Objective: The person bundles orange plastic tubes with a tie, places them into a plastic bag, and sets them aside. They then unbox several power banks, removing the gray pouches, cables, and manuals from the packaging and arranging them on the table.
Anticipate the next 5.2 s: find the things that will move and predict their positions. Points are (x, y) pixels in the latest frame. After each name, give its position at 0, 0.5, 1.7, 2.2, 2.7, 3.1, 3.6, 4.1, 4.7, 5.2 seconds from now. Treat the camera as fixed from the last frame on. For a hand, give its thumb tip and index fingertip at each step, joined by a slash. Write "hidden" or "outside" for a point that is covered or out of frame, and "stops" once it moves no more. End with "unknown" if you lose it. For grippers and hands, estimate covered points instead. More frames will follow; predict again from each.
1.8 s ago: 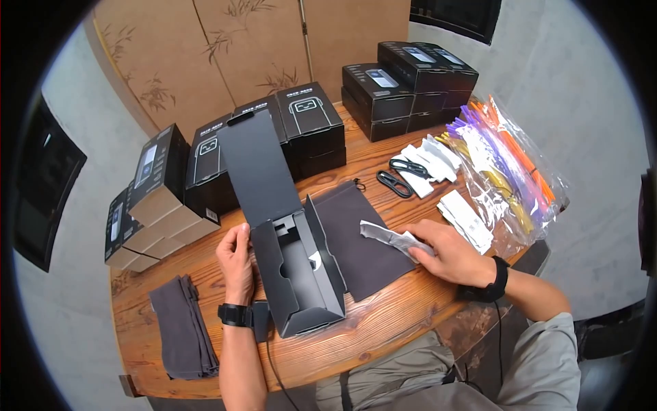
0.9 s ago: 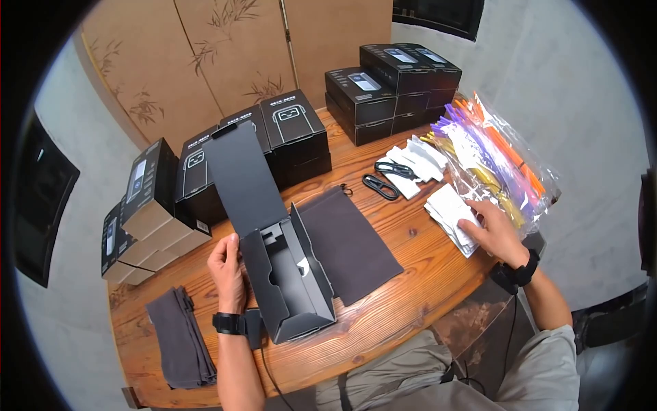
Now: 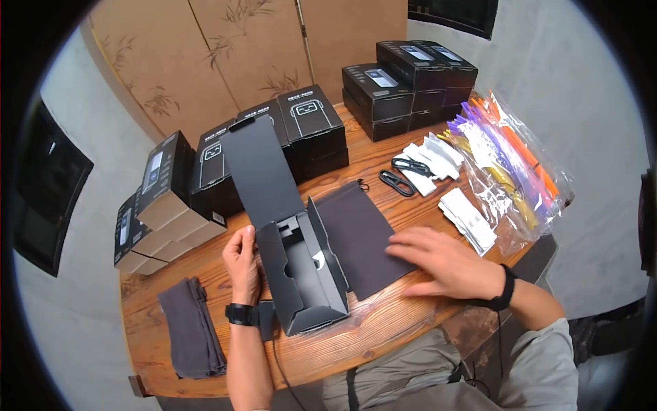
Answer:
left hand: (250, 228)/(259, 231) (250, 228)/(258, 228) (258, 232)/(257, 229) (257, 233)/(255, 228) (253, 233)/(251, 227) (253, 232)/(252, 227) (248, 233)/(250, 226) (250, 233)/(250, 226) (263, 242)/(264, 232) (256, 246)/(269, 237)
right hand: (411, 287)/(400, 243) (382, 274)/(376, 260) (328, 308)/(307, 245) (340, 279)/(323, 227) (345, 271)/(324, 237) (342, 282)/(333, 283) (340, 283)/(298, 296) (349, 234)/(341, 205) (337, 270)/(325, 239) (352, 260)/(327, 234)

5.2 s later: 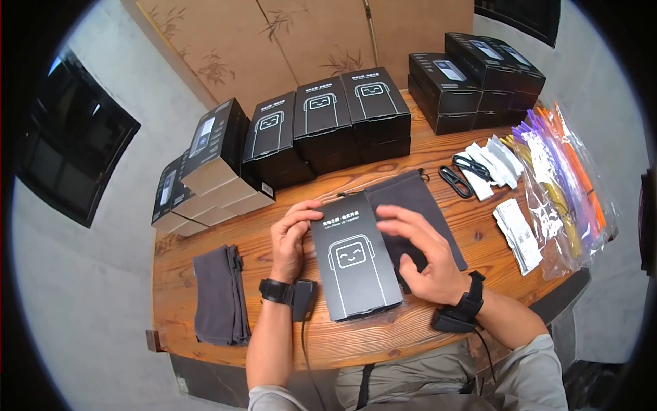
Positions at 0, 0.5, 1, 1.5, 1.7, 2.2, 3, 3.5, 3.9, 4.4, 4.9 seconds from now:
black power bank box: (355, 257) (354, 257) (353, 256) (352, 257) (347, 257) (346, 257) (340, 259) (332, 254) (337, 255) (366, 197) (398, 85)
left hand: (304, 224)/(318, 217) (305, 220)/(318, 214) (307, 218)/(316, 208) (308, 217)/(315, 205) (310, 217)/(315, 202) (313, 218)/(317, 204) (295, 212)/(302, 203) (283, 209)/(292, 203) (281, 208)/(296, 204) (291, 204)/(310, 206) (305, 207)/(317, 208)
right hand: (403, 257)/(383, 226) (379, 314)/(367, 306) (381, 316)/(377, 313) (382, 318)/(375, 314) (380, 315)/(372, 311) (381, 314)/(371, 300) (375, 308)/(361, 273) (379, 281)/(374, 229) (381, 276)/(373, 235) (419, 231)/(410, 189) (437, 88)/(424, 97)

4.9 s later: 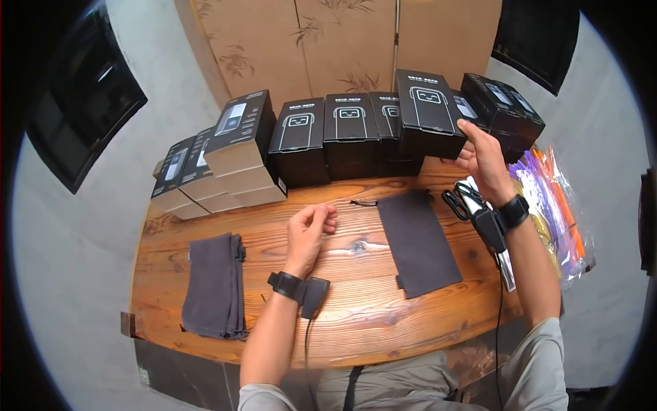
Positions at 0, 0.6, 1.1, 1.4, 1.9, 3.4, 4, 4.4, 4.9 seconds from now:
black power bank box: (429, 113) (405, 108) stops
gray drawstring pouch: (420, 242) (420, 242) (420, 242) (420, 242) (392, 239) (387, 244) (380, 242) (385, 228) (384, 231)
right hand: (464, 122)/(449, 127) (416, 127)/(435, 104) (416, 137)/(439, 102) (436, 255)/(428, 219) (408, 265)/(403, 251) (423, 229)/(413, 222) (413, 245)/(407, 241) (416, 241)/(408, 232) (418, 240)/(411, 234)

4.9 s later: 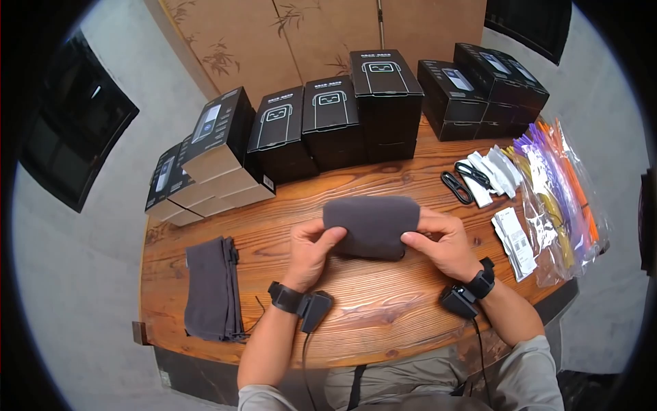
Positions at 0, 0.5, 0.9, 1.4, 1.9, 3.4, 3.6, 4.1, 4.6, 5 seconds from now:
gray drawstring pouch: (371, 226) (382, 227) (389, 228) (380, 232) (354, 221) (362, 230) (365, 233) (372, 240) (375, 251) (364, 245)
left hand: (344, 233)/(349, 223) (358, 243)/(362, 241) (363, 248)/(368, 244) (357, 238)/(363, 235) (327, 215)/(337, 210) (346, 231)/(346, 203) (353, 237)/(352, 204) (369, 248)/(360, 202) (342, 218)/(347, 197) (325, 207)/(329, 191)
right hand: (409, 234)/(401, 227) (412, 233)/(403, 225) (416, 228)/(406, 221) (408, 233)/(398, 224) (403, 241)/(396, 215) (474, 176)/(474, 165) (477, 176)/(477, 166) (409, 225)/(399, 210) (408, 260)/(393, 254) (399, 271)/(381, 235)

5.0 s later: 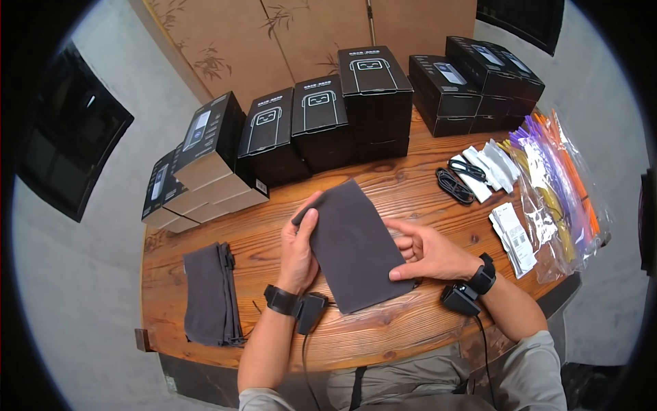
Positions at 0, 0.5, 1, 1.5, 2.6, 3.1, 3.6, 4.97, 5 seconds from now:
gray drawstring pouch: (356, 248) (352, 246) (355, 238) (351, 235) (350, 236) (274, 251) (207, 293) stops
left hand: (316, 210)/(321, 193) (312, 206)/(317, 193) (339, 228)/(336, 213) (334, 222)/(332, 209) (336, 224)/(328, 208) (256, 243)/(253, 221) (198, 292)/(192, 275) (188, 292)/(171, 269) (187, 288)/(169, 263)
right hand: (393, 273)/(374, 237) (394, 267)/(380, 256) (395, 249)/(386, 233) (395, 244)/(386, 232) (400, 239)/(388, 231) (398, 240)/(387, 232) (399, 241)/(389, 233) (409, 242)/(394, 234) (408, 242)/(394, 234)

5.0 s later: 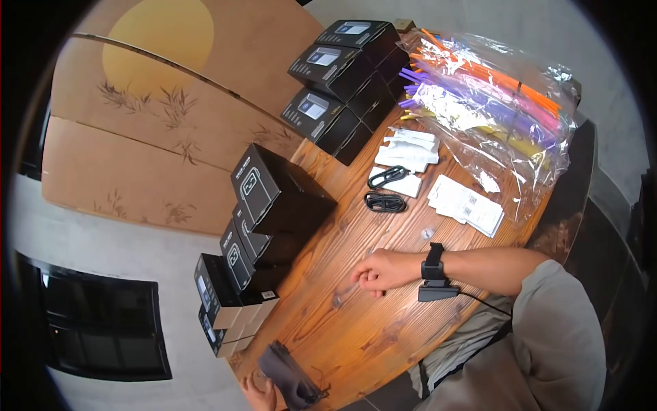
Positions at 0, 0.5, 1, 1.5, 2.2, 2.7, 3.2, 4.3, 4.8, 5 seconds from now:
left hand: (268, 381)/(249, 373) (314, 300)/(310, 287) (318, 280)/(316, 268) (312, 282)/(310, 270) stops
right hand: (365, 284)/(358, 279) (363, 284)/(354, 279) (368, 220)/(364, 189) (364, 225)/(356, 211) (342, 132)/(342, 137) (322, 127)/(323, 135) (326, 119)/(330, 124) (332, 124)/(331, 116) (333, 123)/(332, 108) (334, 127)/(330, 110)

